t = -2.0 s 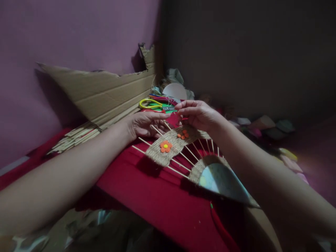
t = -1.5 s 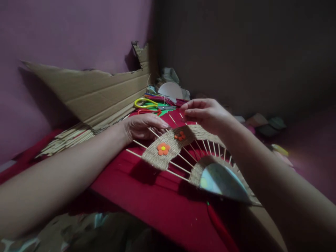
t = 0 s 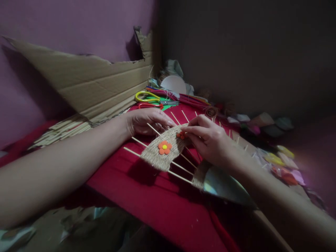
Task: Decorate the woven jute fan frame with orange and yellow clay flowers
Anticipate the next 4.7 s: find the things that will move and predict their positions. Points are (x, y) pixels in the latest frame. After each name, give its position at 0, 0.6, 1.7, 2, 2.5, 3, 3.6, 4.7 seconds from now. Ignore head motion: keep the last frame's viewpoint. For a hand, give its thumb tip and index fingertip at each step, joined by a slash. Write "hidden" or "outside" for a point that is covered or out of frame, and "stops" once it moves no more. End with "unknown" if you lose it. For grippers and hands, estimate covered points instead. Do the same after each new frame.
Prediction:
left hand: (173, 127)/(178, 130) (172, 127)/(180, 128) (174, 126)/(184, 124) (173, 125)/(184, 124) (173, 125)/(184, 122) stops
right hand: (188, 132)/(178, 132) (186, 135)/(175, 135) (192, 135)/(178, 130) (189, 137)/(178, 134) (192, 137)/(178, 131) (190, 141)/(176, 136) (193, 140)/(178, 134) (201, 137)/(186, 130)

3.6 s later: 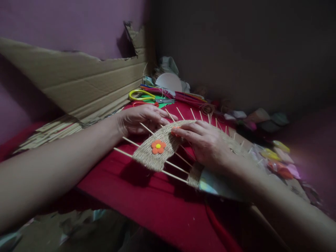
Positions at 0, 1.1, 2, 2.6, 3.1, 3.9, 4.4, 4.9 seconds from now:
right hand: (188, 138)/(172, 132) (196, 135)/(181, 128) (187, 139)/(172, 131) (194, 141)/(179, 135) (193, 144)/(177, 135) (191, 154)/(173, 137) (193, 147)/(176, 132) (159, 178)/(170, 132)

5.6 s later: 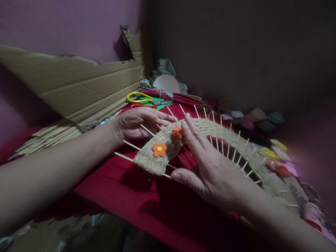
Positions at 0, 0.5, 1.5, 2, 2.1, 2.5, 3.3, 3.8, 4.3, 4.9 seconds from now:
woven jute fan frame: (213, 150) (213, 150) (202, 145) stops
yellow clay packet: (267, 153) (267, 153) (267, 153) (267, 153) (267, 153) (257, 148) (245, 155) (244, 159) (241, 161) (238, 170)
left hand: (162, 123)/(176, 121) (163, 123)/(177, 121) (162, 117)/(165, 109) unknown
right hand: (169, 177)/(180, 124) (161, 182)/(170, 131) (227, 189)/(223, 157) (299, 173)/(289, 164) (292, 169)/(286, 163) (261, 145)/(261, 142) (252, 161)/(247, 154) (247, 164)/(245, 156) (244, 166)/(240, 155) (255, 168)/(238, 160)

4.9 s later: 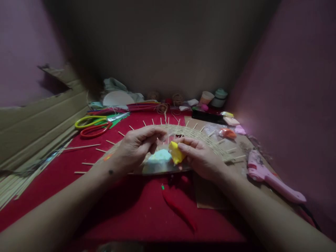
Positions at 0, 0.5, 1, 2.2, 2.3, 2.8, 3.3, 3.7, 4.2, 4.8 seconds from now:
yellow clay packet: (175, 152) (177, 158) (179, 158) (183, 157) stops
left hand: (158, 138)/(168, 136) (170, 150)/(171, 152) (168, 147)/(167, 150) (163, 140)/(164, 135) (163, 139)/(166, 135) (164, 140)/(168, 135) (162, 137)/(160, 138) (160, 134)/(162, 137) (160, 141)/(164, 135) (158, 138)/(161, 136)
right hand: (178, 146)/(172, 144) (173, 151)/(173, 154) (175, 151)/(175, 152) (177, 150)/(174, 148) (178, 151)/(174, 149) (178, 149)/(176, 150) (180, 150)/(177, 151) (181, 149)/(176, 149) stops

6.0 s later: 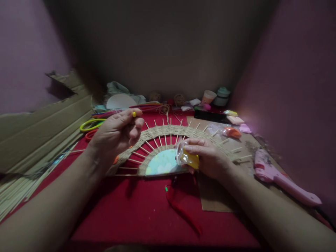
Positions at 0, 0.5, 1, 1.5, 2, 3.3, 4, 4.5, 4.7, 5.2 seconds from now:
small yellow clay ball: (134, 114) (129, 114) hidden hidden hidden hidden (129, 144) hidden hidden hidden
left hand: (136, 114)/(141, 113) (132, 105)/(134, 115) (129, 129)/(127, 128) (126, 136)/(128, 136) (127, 139)/(128, 140) unknown

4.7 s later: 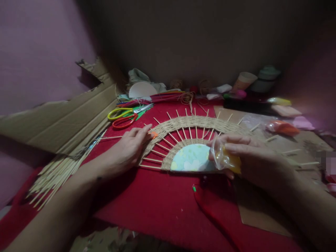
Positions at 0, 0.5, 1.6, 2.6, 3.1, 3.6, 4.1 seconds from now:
yellow clay packet: (227, 158) (225, 158) (224, 158) (248, 102) stops
orange clay packet: (283, 128) (283, 128) (283, 128) (283, 128) (283, 110) (218, 143) (221, 149)
left hand: (147, 145)/(153, 128) (143, 143)/(150, 123) (135, 129)/(138, 111) (240, 233)/(260, 224) (227, 217)/(245, 213) (210, 141)/(204, 144) (207, 152)/(212, 146)
right hand: (224, 146)/(214, 148) (225, 147)/(216, 150) (225, 149)/(215, 148) (261, 101)/(259, 96) (273, 119)/(263, 112) (220, 148)/(215, 136) (220, 155)/(212, 143)

